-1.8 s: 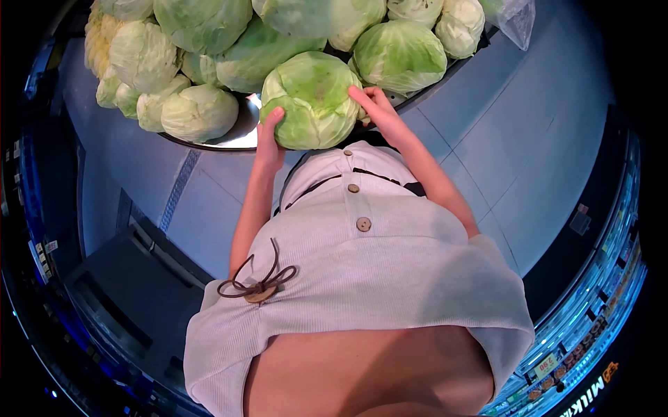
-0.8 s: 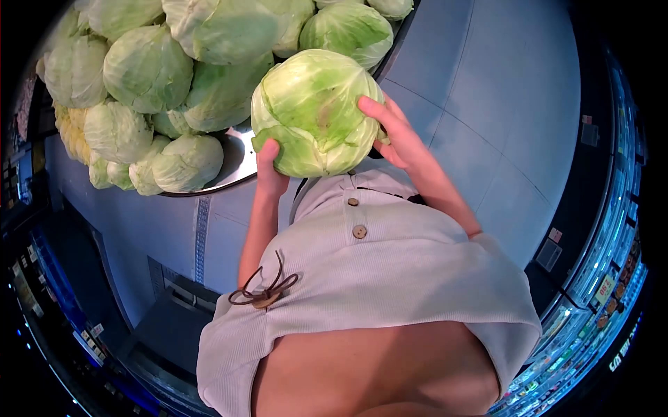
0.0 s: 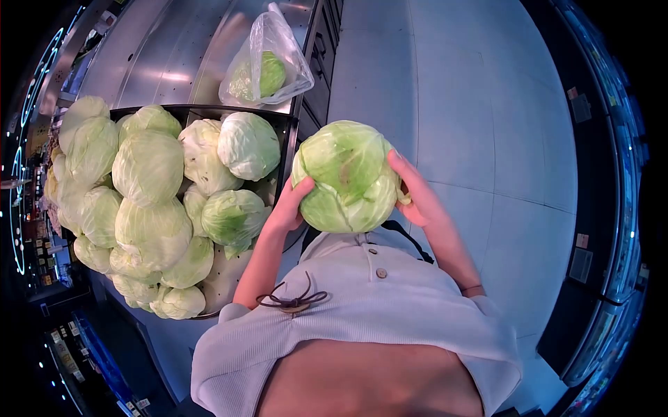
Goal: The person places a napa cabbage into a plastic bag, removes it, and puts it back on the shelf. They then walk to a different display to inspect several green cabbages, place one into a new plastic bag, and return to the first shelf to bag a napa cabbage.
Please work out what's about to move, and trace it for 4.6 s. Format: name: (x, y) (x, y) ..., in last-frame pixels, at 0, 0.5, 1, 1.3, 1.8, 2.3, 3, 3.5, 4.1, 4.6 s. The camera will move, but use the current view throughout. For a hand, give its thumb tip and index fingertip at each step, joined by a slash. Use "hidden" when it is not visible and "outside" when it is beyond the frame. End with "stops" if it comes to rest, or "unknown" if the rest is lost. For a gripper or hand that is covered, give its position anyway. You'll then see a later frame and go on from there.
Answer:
large pale green cabbage: (345, 176) (326, 58) (294, 50) (277, 62) (267, 66) (261, 68) (263, 69) (266, 74) (265, 74) (262, 64)
clear plastic bag: (265, 65) (265, 65) (265, 65) (236, 51) (229, 57) (227, 57) (231, 56) (239, 59) (242, 57) (245, 54)
left hand: (305, 175)/(319, 160) (292, 61)/(309, 69) (262, 57)/(275, 60) (252, 72)/(263, 78) (248, 75)/(259, 84) (245, 77)/(254, 85) (244, 79)/(252, 86) (249, 85)/(254, 94) (250, 85)/(254, 93) (243, 72)/(249, 80)
right hand: (393, 149)/(374, 151) (354, 20)/(341, 39) (295, 13)/(290, 13) (253, 26)/(249, 27) (238, 33)/(231, 32) (233, 36)/(225, 37) (245, 29)/(245, 29) (259, 30)/(251, 30) (262, 29)/(246, 26) (280, 26)/(263, 24)

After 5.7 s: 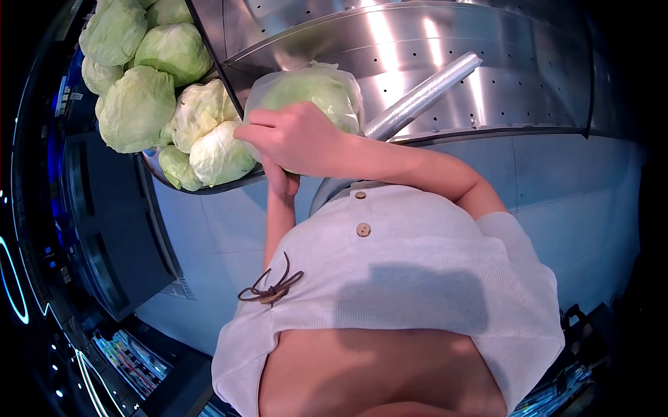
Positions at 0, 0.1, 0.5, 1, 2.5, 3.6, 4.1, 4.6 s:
large pale green cabbage: (306, 113) (306, 114) (305, 121) (302, 110) (303, 90) (292, 104) stops
clear plastic bag: (304, 94) (305, 91) (304, 108) (303, 112) (300, 105) (279, 124) (273, 128) (274, 141)
left hand: (265, 137)/(281, 124) (263, 133)/(281, 121) (262, 129)/(279, 117) (261, 122)/(275, 109) (256, 94)/(271, 93) (212, 158)/(210, 171) (260, 165)/(251, 167) (282, 228)/(274, 229)
right hand: (263, 144)/(244, 135) (277, 139)/(266, 125) (356, 128)/(360, 123) (363, 144)/(356, 136) (353, 116)/(335, 112) (305, 145)/(304, 141) (302, 165)/(290, 153) (305, 165)/(289, 128)

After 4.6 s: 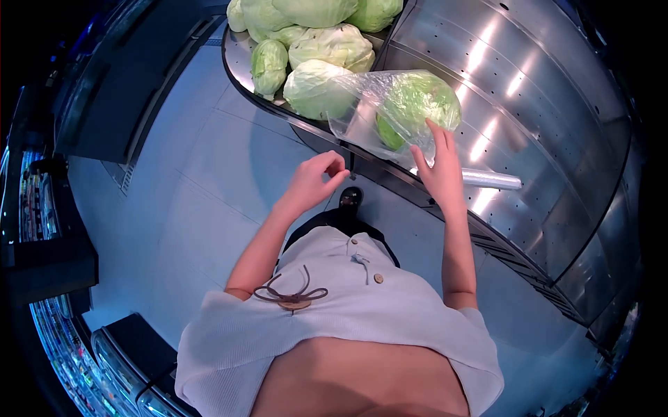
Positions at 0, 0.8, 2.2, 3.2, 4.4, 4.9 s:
green cabbage with loose outer leaf: (268, 68) (268, 68) (273, 69) (282, 77) (275, 81) (265, 68)
left hand: (346, 174)/(338, 170) (192, 162)/(191, 162) (256, 58)/(258, 60) (257, 52)/(267, 56) (243, 71)/(252, 74) (241, 63)/(257, 69)
right hand: (416, 146)/(430, 118) (237, 127)/(254, 111) (259, 67)/(286, 66) (255, 83)/(283, 88) (251, 74)/(271, 86) (238, 65)/(260, 51)

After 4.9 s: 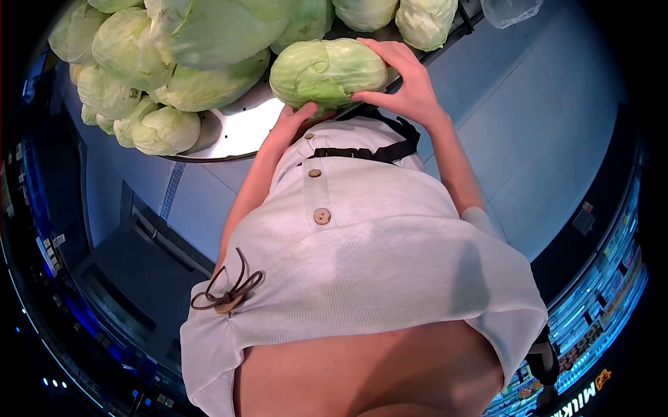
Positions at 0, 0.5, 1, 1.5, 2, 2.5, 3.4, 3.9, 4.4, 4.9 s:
green cabbage with loose outer leaf: (329, 73) (341, 63) (346, 57) (358, 61) (360, 58) (349, 59) stops
left hand: (317, 103)/(313, 91) (336, 106)/(333, 98) (337, 95)/(306, 60) (342, 102)/(317, 66) (344, 103)/(318, 63) (326, 102)/(309, 76) (357, 200)/(364, 184) (414, 245)/(418, 241) (491, 241)/(500, 234) (556, 224)/(554, 215)
right hand: (358, 92)/(362, 41) (370, 69)/(356, 21) (378, 58)/(353, 14) (396, 54)/(360, 17) (396, 52)/(365, 12) (376, 51)/(356, 9) (271, 70)/(256, 65) (273, 181)/(262, 179) (428, 124)/(424, 119) (532, 89)/(528, 86)

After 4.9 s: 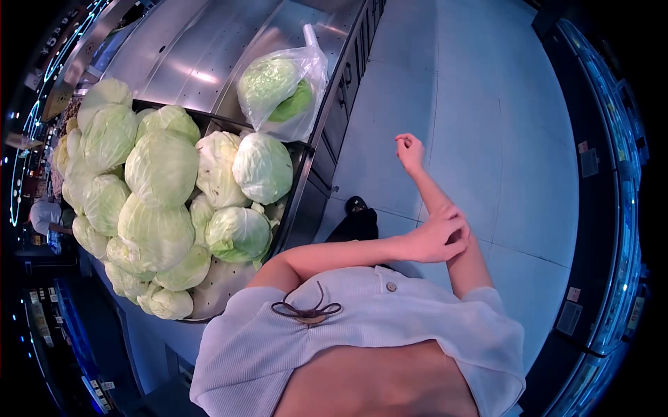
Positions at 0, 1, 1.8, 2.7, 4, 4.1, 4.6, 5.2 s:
large pale green cabbage: (268, 83) (268, 83) (268, 83) (256, 66) (277, 62) (275, 60) (291, 73) (299, 83)
clear plastic bag: (282, 91) (282, 91) (272, 95) (259, 60) (267, 49) (264, 49) (281, 62) (286, 79)
darker green cabbage: (292, 101) hidden hidden (264, 85) hidden hidden hidden hidden
left hand: (467, 244)/(461, 237) (291, 36)/(293, 35) (289, 128)/(289, 126) (265, 43)/(274, 49) (238, 47)/(255, 59) (226, 47)/(243, 60) (252, 59)/(247, 67) (309, 66)/(284, 101)
right hand: (399, 137)/(395, 138) (288, 19)/(285, 19) (290, 65)/(283, 65) (238, 48)/(237, 52) (233, 24)/(249, 28) (233, 22)/(250, 27) (244, 59)/(249, 61) (269, 79)/(269, 80)

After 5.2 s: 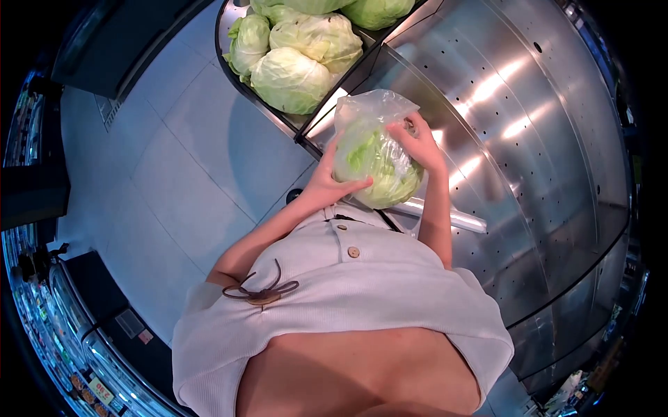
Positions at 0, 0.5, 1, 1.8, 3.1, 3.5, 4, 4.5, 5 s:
large pale green cabbage: (380, 167) (377, 120) (376, 109) (370, 120) (360, 108) (360, 108) (360, 108) (360, 108) hidden
clear plastic bag: (378, 148) (388, 115) (390, 107) (383, 113) (369, 95) (369, 95) (369, 95) (369, 95) hidden
left hand: (369, 183)/(346, 131) (373, 91)/(367, 65) (377, 123)/(359, 76) (364, 157)/(341, 110) (274, 145)/(280, 132) (213, 86)/(216, 85) (150, 84)/(153, 89) outside outside
right hand: (388, 127)/(394, 130) (410, 121)/(410, 128) (406, 99)/(415, 91) (398, 111)/(408, 100) (204, 114)/(199, 104) (178, 61)/(182, 59) (167, 12)/(172, 14) outside outside

